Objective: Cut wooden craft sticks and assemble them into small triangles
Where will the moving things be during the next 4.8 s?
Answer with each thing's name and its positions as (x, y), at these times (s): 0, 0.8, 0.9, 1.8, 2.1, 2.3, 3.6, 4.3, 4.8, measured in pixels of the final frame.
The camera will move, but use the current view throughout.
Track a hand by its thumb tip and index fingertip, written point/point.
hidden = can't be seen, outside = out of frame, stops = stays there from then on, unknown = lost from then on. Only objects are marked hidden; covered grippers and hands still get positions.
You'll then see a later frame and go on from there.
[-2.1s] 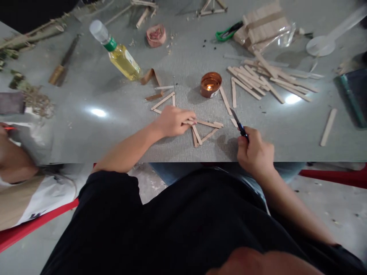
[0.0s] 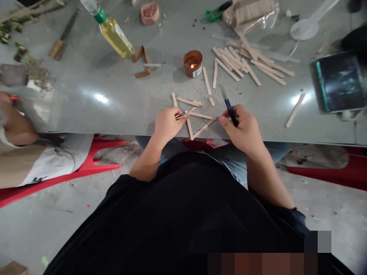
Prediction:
blue-handled knife: (229, 107) (219, 103) (216, 105) (201, 122) (202, 122) (203, 122) (224, 67) (220, 72) (215, 71)
craft stick triangle: (198, 124) (186, 115) (183, 111) (194, 115) stops
craft stick triangle: (184, 107) (184, 107) (184, 107) (171, 101) (170, 124) (170, 124) (191, 83) (188, 90) (189, 90)
wooden craft stick: (181, 116) (173, 97) (170, 95) (160, 90) (161, 91) (174, 105) hidden (175, 84) (177, 84)
left hand: (190, 115)/(181, 120) (179, 100)/(180, 98) (176, 98)/(178, 97) (169, 93)/(165, 91) (168, 94)/(168, 90) (185, 117)/(182, 107) (190, 82)/(188, 84) (189, 83)/(187, 88) (190, 83)/(190, 88)
right hand: (221, 119)/(224, 116) (216, 110)/(218, 111) (213, 113)/(215, 110) (204, 124)/(205, 117) (204, 123)/(206, 116) (204, 121)/(207, 117) (196, 92)/(201, 90) (195, 98)/(200, 97) (193, 97)/(201, 99)

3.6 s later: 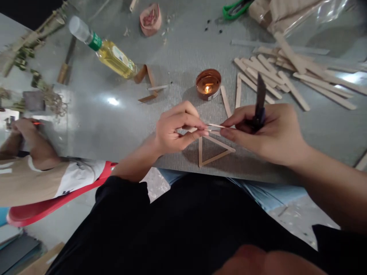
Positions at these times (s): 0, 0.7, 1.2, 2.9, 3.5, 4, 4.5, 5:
blue-handled knife: (260, 107) (252, 109) (244, 106) hidden hidden (235, 105) (218, 114) (224, 107)
craft stick triangle: (210, 129) (205, 131) (206, 131) (196, 130) (199, 132) (198, 125) (204, 137) (207, 135)
wooden craft stick: hidden (188, 123) (191, 123) (190, 112) (190, 115) (187, 111) (192, 118) (194, 120)
left hand: (210, 135)/(206, 130) (207, 126)/(203, 128) (208, 124)/(207, 127) (199, 112)/(205, 110) (203, 120)/(202, 110) (199, 116)/(199, 104) (207, 122)/(203, 110) (208, 123)/(205, 113)

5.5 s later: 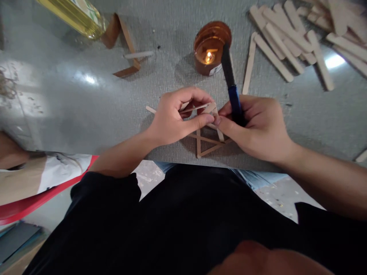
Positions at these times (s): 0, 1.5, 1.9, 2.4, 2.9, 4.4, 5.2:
blue-handled knife: (232, 89) (232, 97) (233, 111) (233, 116) (243, 89) (235, 99) (235, 99)
craft stick triangle: (208, 122) (208, 123) (206, 125) (204, 125) (203, 110) (190, 141) (206, 132)
translucent glue stick: (139, 54) (139, 54) (139, 54) (139, 54) (139, 54) (139, 54) (238, 45)
wooden craft stick: (194, 108) (191, 119) (191, 113) (188, 110) hidden hidden hidden
left hand: (215, 117)/(212, 106) (211, 126)/(210, 122) (206, 120)/(211, 119) (209, 119)/(220, 107) (207, 103)/(205, 104) (207, 155)/(188, 135) (211, 137)/(199, 137)
right hand: (207, 126)/(220, 124) (218, 121)/(226, 122) (218, 123)/(225, 122) (217, 126)/(225, 123) (230, 103)/(230, 103) (144, 48)/(146, 30) (250, 47)/(245, 42)

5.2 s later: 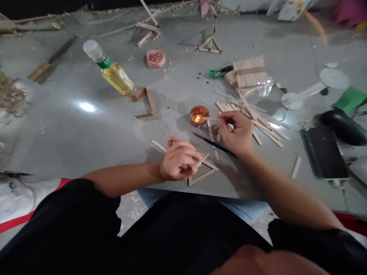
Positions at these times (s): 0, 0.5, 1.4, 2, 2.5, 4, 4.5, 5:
translucent glue stick: (213, 118) (208, 119) (208, 119) (207, 118) (206, 118) (206, 119) (210, 116) (217, 127)
left hand: (201, 166)/(193, 165) (200, 170)/(192, 165) (197, 162)/(195, 160) stops
right hand: (219, 120)/(216, 117) (213, 124)/(209, 120) (213, 123)/(210, 119) (213, 123)/(211, 120) (214, 123)/(211, 120) (213, 124)/(211, 119) (218, 118)/(217, 116) (223, 127)/(227, 127)

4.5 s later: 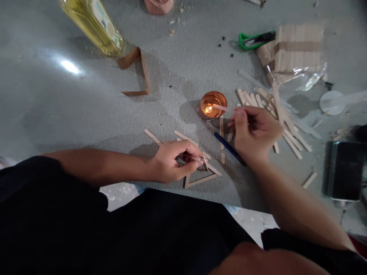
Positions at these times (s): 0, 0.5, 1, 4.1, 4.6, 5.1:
craft stick triangle: (199, 162) (197, 163) (197, 161) (194, 161) (192, 161) (194, 154)
translucent glue stick: (227, 109) (247, 133) (231, 164) (229, 162) (223, 150) (218, 139)
left hand: (200, 167)/(198, 163) (201, 167)/(198, 164) (202, 164)/(198, 162) (201, 165)/(197, 160) (200, 161)/(196, 160) (200, 161)/(197, 155)
right hand: (237, 114)/(235, 110) (252, 134)/(255, 134) (232, 170)/(235, 156) (226, 166)/(231, 165) unknown

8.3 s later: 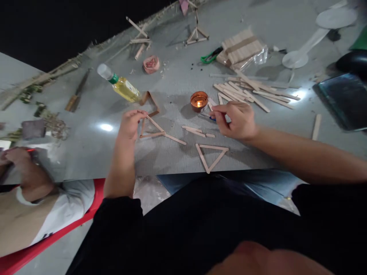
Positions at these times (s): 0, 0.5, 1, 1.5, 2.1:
translucent glue stick: (213, 105) (211, 98) (210, 95) (206, 94) (205, 94)
right hand: (213, 115)/(210, 110) (213, 107)/(217, 102) (211, 95)/(217, 95) (210, 99)/(214, 99) (211, 100)/(215, 99)

